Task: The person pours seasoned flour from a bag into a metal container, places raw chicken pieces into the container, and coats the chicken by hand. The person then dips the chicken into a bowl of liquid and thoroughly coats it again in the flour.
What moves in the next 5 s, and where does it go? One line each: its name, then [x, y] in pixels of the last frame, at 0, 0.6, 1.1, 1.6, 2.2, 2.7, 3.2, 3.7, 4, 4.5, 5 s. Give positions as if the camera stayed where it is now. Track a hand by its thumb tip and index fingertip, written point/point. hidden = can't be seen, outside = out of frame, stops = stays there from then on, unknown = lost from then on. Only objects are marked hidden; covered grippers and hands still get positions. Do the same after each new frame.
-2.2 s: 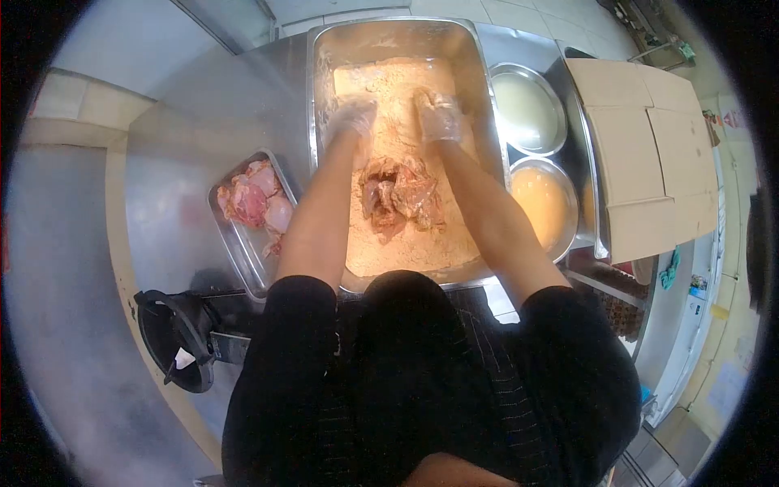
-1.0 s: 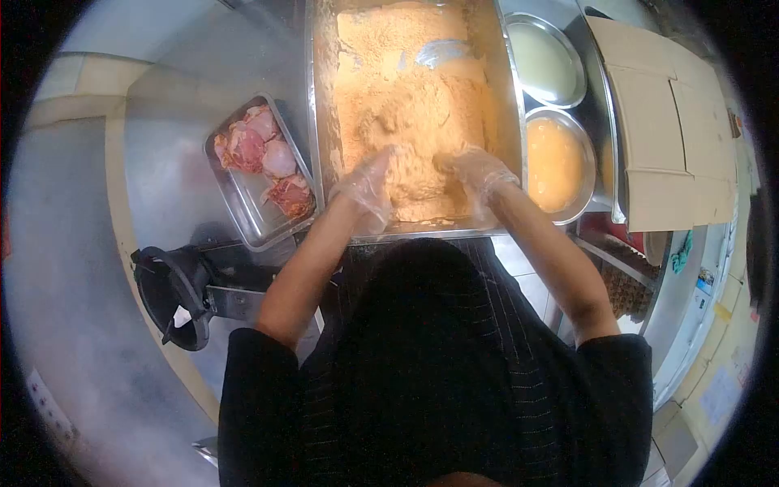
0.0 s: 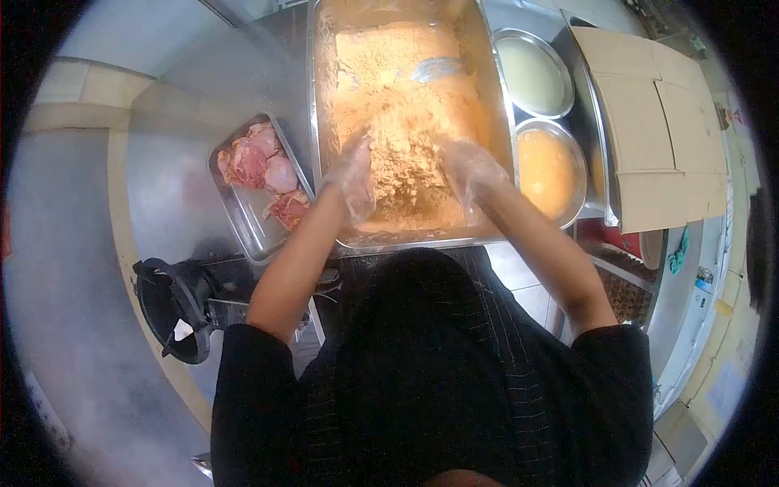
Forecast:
floured chicken piece: hidden hidden hidden hidden hidden hidden [431, 119] [455, 97] [426, 119] hidden hidden
floured chicken piece: hidden hidden hidden hidden hidden hidden [393, 138] [377, 126] [382, 134] hidden hidden
left hand: [368, 124]/[380, 141] [375, 140]/[381, 133] [354, 44]/[350, 52] [389, 103]/[384, 100] [382, 161]/[378, 136] [380, 143]/[377, 120] [394, 127]/[382, 124] [372, 118]/[362, 113] [397, 126]/[387, 98] [402, 161]/[397, 132] [393, 122]/[390, 120]
right hand: [441, 144]/[435, 152] [429, 130]/[437, 130] [414, 31]/[425, 21] [406, 95]/[407, 92] [425, 135]/[419, 105] [459, 145]/[458, 133] [440, 127]/[442, 126] [452, 94]/[453, 86] [415, 123]/[422, 86] [449, 160]/[438, 131] [428, 124]/[425, 113]

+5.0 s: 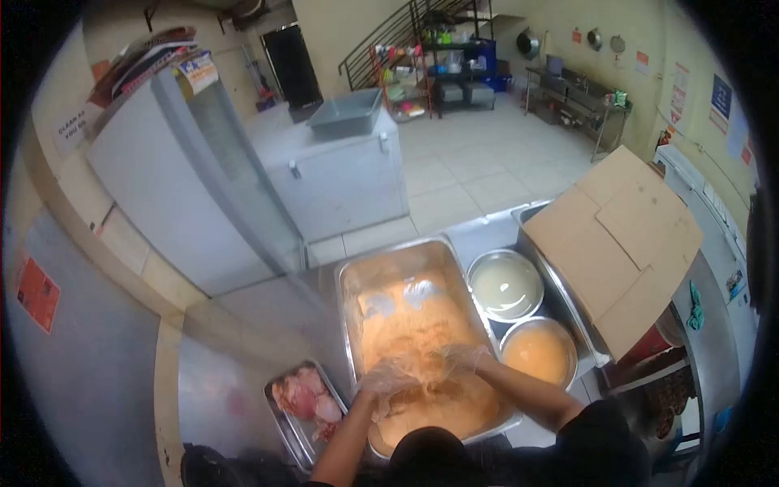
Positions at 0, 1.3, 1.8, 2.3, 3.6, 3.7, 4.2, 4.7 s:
left hand: [409, 365]/[407, 363] [411, 382]/[410, 370] [406, 373]/[399, 361] [402, 353]/[401, 352] [413, 367]/[405, 359] [412, 366]/[406, 359] [412, 370]/[405, 361] [396, 337]/[392, 333]
right hand: [436, 359]/[433, 351] [442, 378]/[442, 369] [444, 367]/[444, 358] [437, 370]/[438, 357] [425, 350]/[425, 340] [432, 343]/[428, 338] [433, 374]/[426, 359] [406, 319]/[415, 317]

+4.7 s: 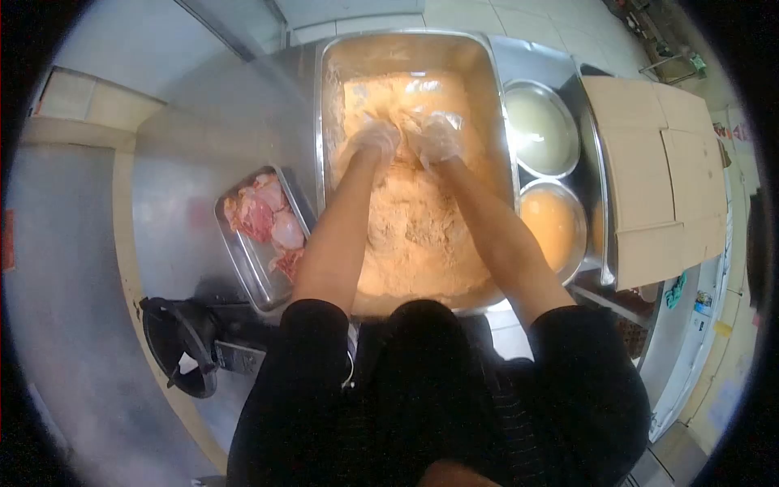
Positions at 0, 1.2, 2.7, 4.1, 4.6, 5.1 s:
floured chicken piece: hidden hidden [456, 199] [448, 173] [435, 179] [442, 105]
floured chicken piece: hidden hidden hidden [388, 212] [376, 194] [386, 90]
left hand: [385, 142]/[380, 136] [400, 180]/[397, 166] [396, 185]/[390, 169] [389, 224]/[381, 203] [371, 164]/[361, 152] [380, 177]/[372, 157]
right hand: [406, 124]/[417, 123] [433, 184]/[436, 176] [443, 193]/[446, 157] [460, 158]/[452, 145] [431, 190]/[436, 171] [432, 120]/[436, 99]

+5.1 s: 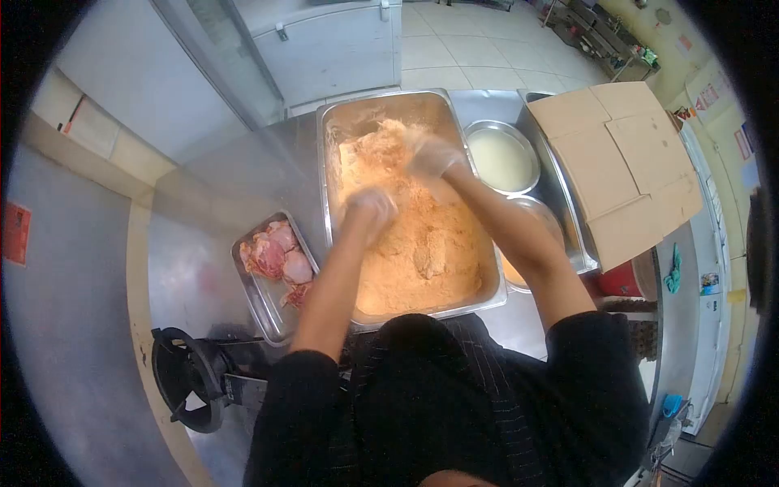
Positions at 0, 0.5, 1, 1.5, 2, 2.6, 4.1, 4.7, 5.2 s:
bunch of raw chicken thighs: [279, 261] [279, 261] [279, 261] [279, 261] [279, 261] [279, 260] [271, 214] [427, 222] [427, 222]
raw chicken thigh: [297, 296] [297, 296] [297, 296] [297, 296] [297, 296] [297, 296] [297, 296] [308, 298] [283, 307]
floured chicken piece: [414, 146] [403, 125] [417, 134] stops
floured chicken piece: [387, 225] [393, 236] [359, 136] [359, 144] stops
floured chicken piece: [430, 254] [430, 254] [426, 257] [438, 153] [409, 192] hidden hidden hidden hidden
left hand: [373, 207]/[365, 193] [393, 231]/[385, 222] [368, 124]/[368, 120] [383, 169]/[379, 165] [279, 215]/[278, 214] [272, 249]/[254, 240] [266, 231]/[260, 230] [303, 281]/[301, 273] [294, 305]/[284, 295]
right hand: [406, 154]/[408, 140] [395, 142]/[403, 128] [445, 242]/[438, 239] [431, 153]/[426, 145] [402, 190]/[405, 184] [289, 269]/[289, 256] [274, 210]/[268, 191] [450, 209]/[452, 195] [465, 206]/[468, 194]

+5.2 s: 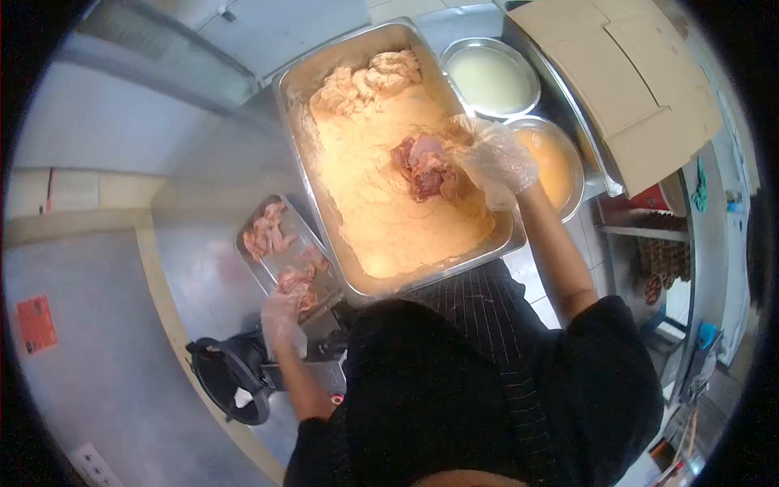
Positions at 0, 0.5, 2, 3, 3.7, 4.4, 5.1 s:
bunch of raw chicken thighs: [426, 166] [426, 166] [426, 166] [409, 175] [406, 189] [390, 179] [418, 179]
raw chicken thigh: [296, 289] [368, 228] hidden hidden hidden hidden hidden
left hand: [304, 286]/[292, 278] [404, 229]/[379, 197] [364, 148]/[360, 140] [411, 169]/[403, 149] [390, 163]/[403, 145] [376, 178]/[385, 164] [445, 183]/[446, 171]
right hand: [456, 143]/[457, 128] [453, 210]/[445, 197] [394, 131]/[403, 114] [432, 171]/[432, 155] [422, 201]/[419, 185] unknown

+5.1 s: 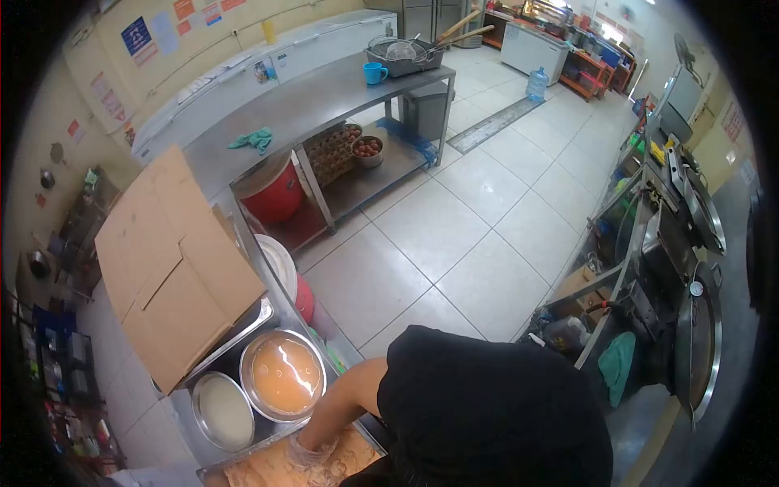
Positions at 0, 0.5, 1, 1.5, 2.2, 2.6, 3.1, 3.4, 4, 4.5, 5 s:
bunch of raw chicken thighs: [323, 470] [321, 469] [326, 475] outside [308, 478] [305, 479] outside outside outside outside [312, 484]
left hand: [319, 451]/[310, 448] [331, 469]/[323, 469] outside/[319, 485] outside [330, 474]/[321, 473] [327, 482]/[325, 485] outside outside outside [311, 486]/[305, 484] [341, 468]/[337, 465]

